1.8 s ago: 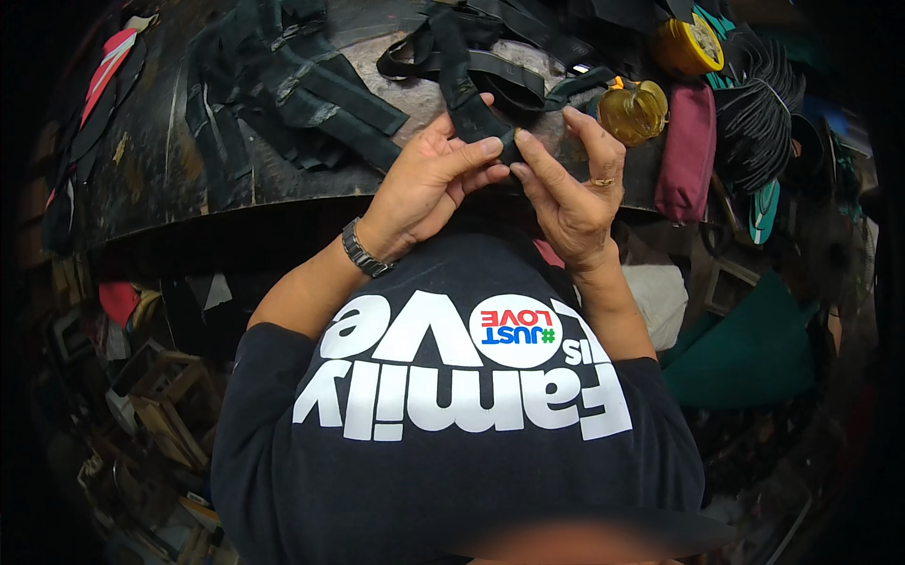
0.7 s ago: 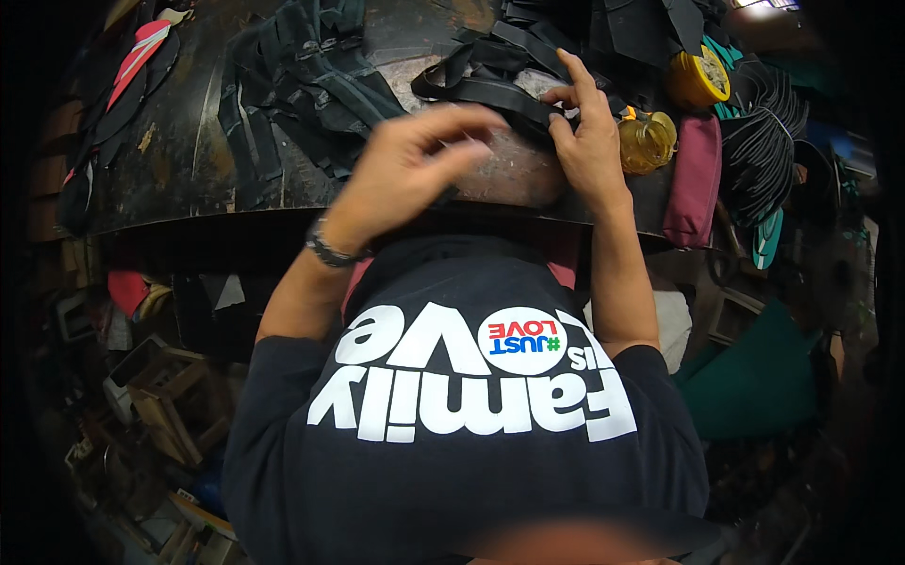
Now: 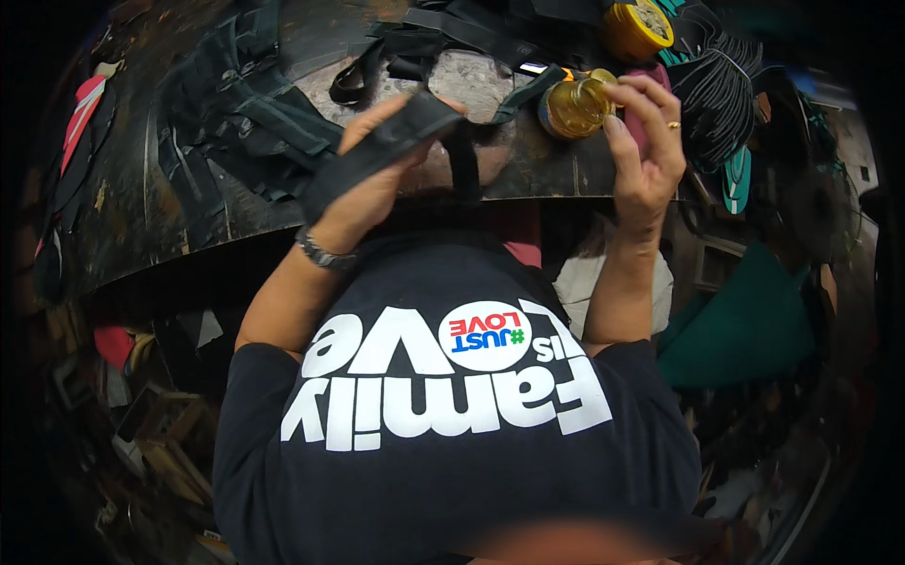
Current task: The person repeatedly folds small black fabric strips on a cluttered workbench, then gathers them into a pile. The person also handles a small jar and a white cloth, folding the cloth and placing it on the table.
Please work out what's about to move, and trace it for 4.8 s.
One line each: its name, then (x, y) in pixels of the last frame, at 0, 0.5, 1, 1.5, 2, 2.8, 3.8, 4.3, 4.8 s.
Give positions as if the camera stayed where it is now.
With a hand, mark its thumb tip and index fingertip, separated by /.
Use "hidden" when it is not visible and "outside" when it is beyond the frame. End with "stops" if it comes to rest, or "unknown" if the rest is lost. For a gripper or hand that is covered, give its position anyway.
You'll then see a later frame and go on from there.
black fabric strip: (417, 120) (419, 136) (478, 159) (452, 144) (434, 125) (441, 132) (451, 140) (439, 137) (436, 134)
left hand: (433, 133)/(450, 104) (442, 129)/(456, 124) (473, 177)/(474, 152) (447, 156)/(447, 134) (443, 159)/(440, 133) (432, 143)/(427, 105) (420, 131)/(418, 94) (453, 159)/(455, 135) (453, 157)/(449, 105)
right hand: (606, 125)/(607, 88) (622, 113)/(609, 106) (488, 155)/(513, 77) (479, 170)/(515, 85) (464, 172)/(472, 139) (479, 168)/(465, 148) (486, 183)/(492, 129) (481, 179)/(510, 93) (485, 173)/(521, 118)

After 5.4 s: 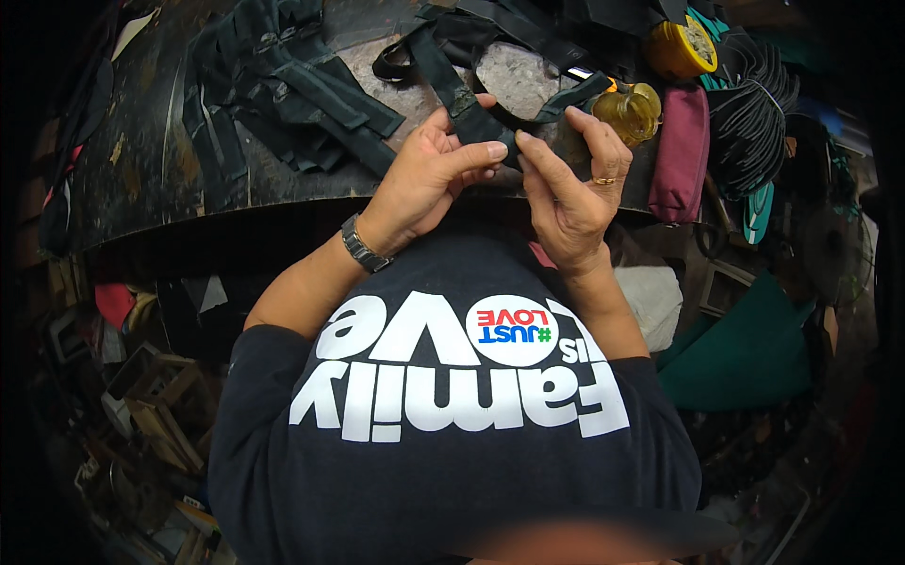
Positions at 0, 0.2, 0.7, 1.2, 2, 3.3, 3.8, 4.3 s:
black fabric strip: (478, 123) (479, 123) (400, 114) hidden hidden hidden hidden hidden
black fabric strip: hidden hidden hidden (532, 34) (513, 95) (524, 125) (516, 138) (501, 131)
left hand: (493, 147)/(492, 100) (481, 136)/(488, 99) (391, 124)/(379, 58) (228, 84)/(202, 61) (499, 95)/(507, 104) (519, 148)/(521, 137) (520, 156)/(518, 133) (513, 149)/(511, 97)
right hand: (528, 162)/(525, 137) (535, 164)/(521, 138) (522, 195)/(518, 138) (566, 94)/(594, 34) (541, 145)/(564, 92) (537, 155)/(578, 92) (540, 149)/(580, 96) (535, 161)/(565, 127)

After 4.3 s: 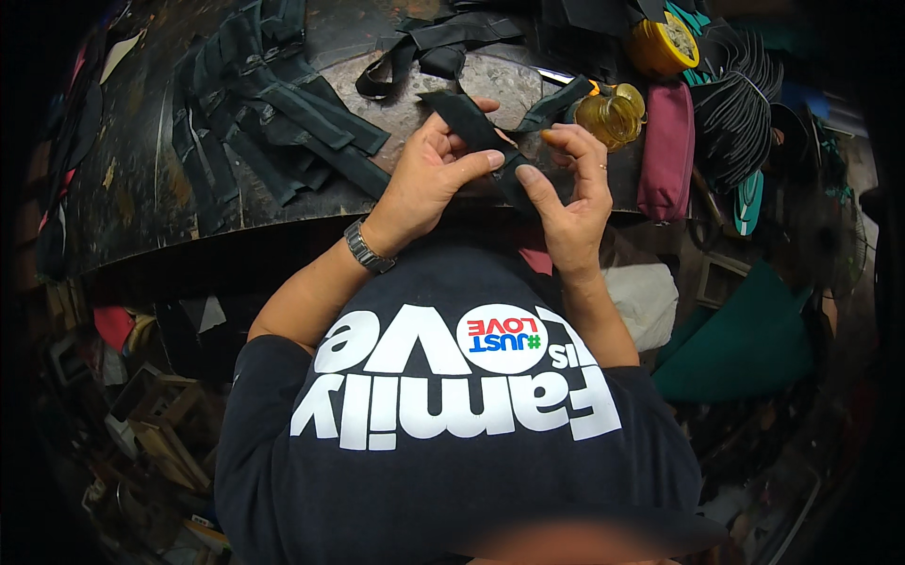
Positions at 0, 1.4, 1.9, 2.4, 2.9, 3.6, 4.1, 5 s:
black fabric strip: (485, 141) (476, 133) (473, 148) (468, 146) (465, 136) (212, 78) hidden hidden
black fabric strip: (534, 121) (534, 121) (534, 121) (534, 121) (534, 121) (534, 121) (487, 112) (475, 118)
left hand: (498, 159)/(494, 107) (486, 149)/(500, 123) (498, 177)/(493, 120) (496, 175)/(485, 108) (478, 154)/(482, 114) (210, 100)/(189, 64) (441, 166)/(452, 133) (428, 107)/(455, 77)
right hand: (520, 169)/(548, 134) (521, 186)/(564, 105) (537, 182)/(588, 120) (528, 176)/(526, 152) (530, 175)/(511, 154) (535, 155)/(576, 86) (518, 131)/(547, 62) (646, 134)/(630, 118)

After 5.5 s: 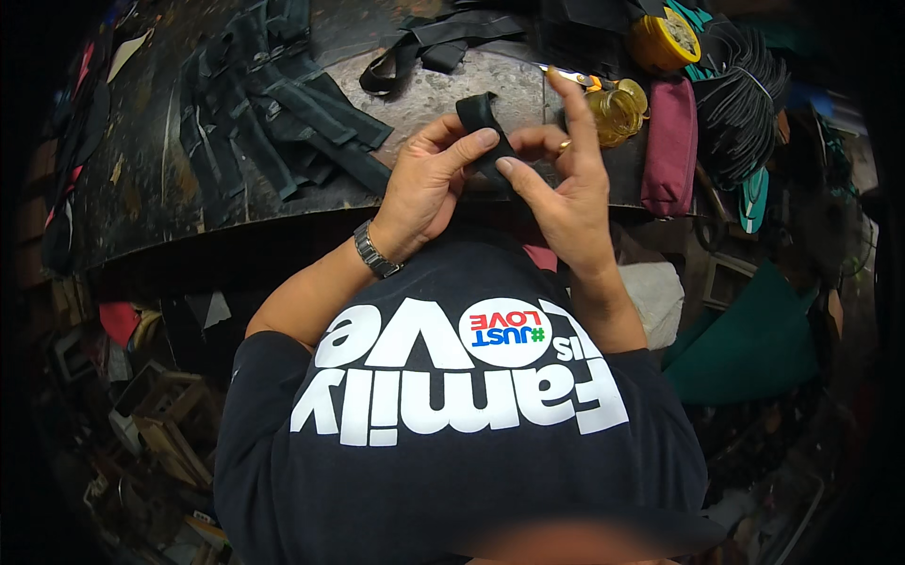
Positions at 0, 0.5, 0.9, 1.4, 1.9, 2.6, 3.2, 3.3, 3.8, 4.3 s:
black fabric strip: (488, 138) (467, 130) (471, 145) (460, 140) (448, 131) (453, 136) (448, 137) (447, 137) (445, 135) (435, 125)
left hand: (481, 136)/(488, 120) (470, 148)/(468, 137) (481, 163)/(478, 124) (472, 153)/(463, 106) (447, 137)/(458, 105) (458, 144)/(472, 128) (470, 161)/(464, 106) (472, 161)/(462, 104) (463, 158)/(460, 108) (439, 142)/(456, 110)
right hand: (508, 165)/(558, 75) (490, 156)/(535, 76) (499, 156)/(534, 94) (492, 173)/(499, 140) (471, 188)/(471, 159) (500, 183)/(539, 92) (501, 173)/(531, 116) (497, 173)/(510, 136) (499, 168)/(485, 146) (499, 179)/(444, 177)

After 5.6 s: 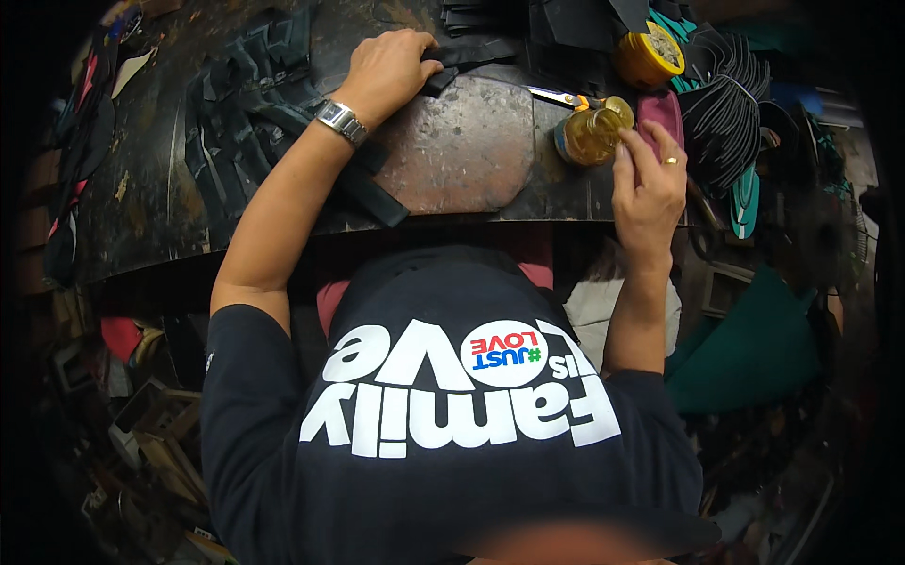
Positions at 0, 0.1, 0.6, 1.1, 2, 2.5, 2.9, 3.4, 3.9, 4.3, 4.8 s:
black fabric strip: (470, 52) (467, 54) (468, 57) (497, 134) (484, 159) (478, 159) (480, 168) (468, 162) (467, 158) (459, 154) (457, 146)
left hand: (436, 62)/(430, 45) (434, 59)/(433, 43) (442, 81)/(458, 66) (474, 174)/(476, 182) (473, 157)/(468, 149) (471, 165)/(465, 154) (472, 168)/(470, 132) (468, 168)/(459, 114) (465, 163)/(460, 119) (446, 155)/(454, 120) (411, 124)/(426, 103)
right hand: (627, 142)/(630, 124) (630, 170)/(628, 145) (552, 144)/(610, 96) (516, 166)/(551, 87) (499, 176)/(538, 92) (488, 160)/(532, 82) (500, 152)/(539, 87) (506, 185)/(513, 156) (494, 178)/(488, 152) (493, 178)/(468, 160) (503, 194)/(523, 115)

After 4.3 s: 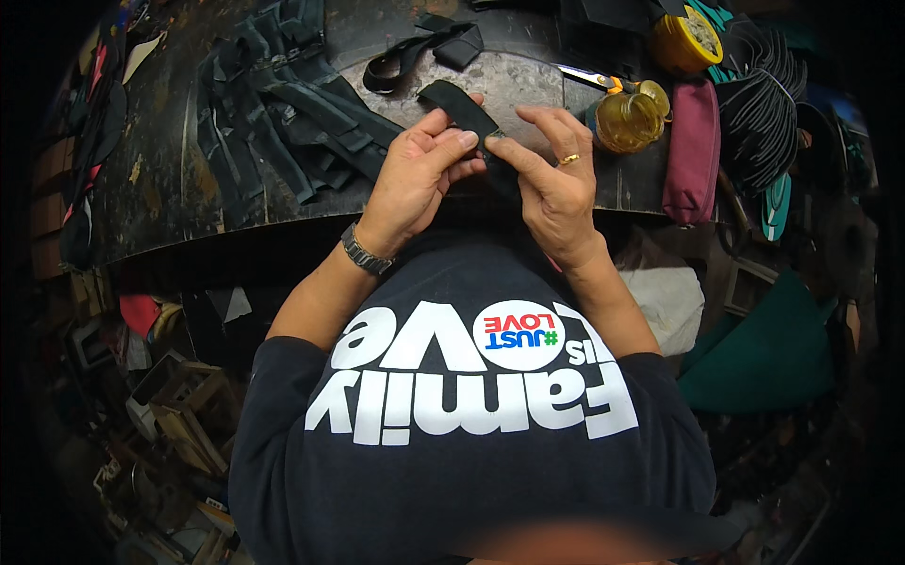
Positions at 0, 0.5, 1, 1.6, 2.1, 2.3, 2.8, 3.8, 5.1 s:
black fabric strip: (484, 134) (481, 127) (481, 130) (481, 139) (480, 139) (480, 138) (476, 133) (336, 119) hidden
black fabric strip: (402, 59) (402, 59) (402, 59) (402, 59) (402, 59) (402, 59) (402, 59) (402, 59) (451, 49)
left hand: (470, 135)/(479, 98) (432, 102)/(449, 80) (497, 160)/(498, 133) (498, 169)/(495, 115) (497, 164)/(491, 110) (495, 162)/(493, 113) (477, 151)/(489, 116) (264, 48)/(294, 32) (432, 77)/(448, 53)
right hand: (519, 161)/(493, 141) (529, 179)/(552, 95) (527, 174)/(560, 92) (558, 149)/(582, 97) (530, 173)/(528, 149) (531, 170)/(523, 152) (531, 168)/(504, 157) (426, 184)/(430, 83) (654, 125)/(660, 79)

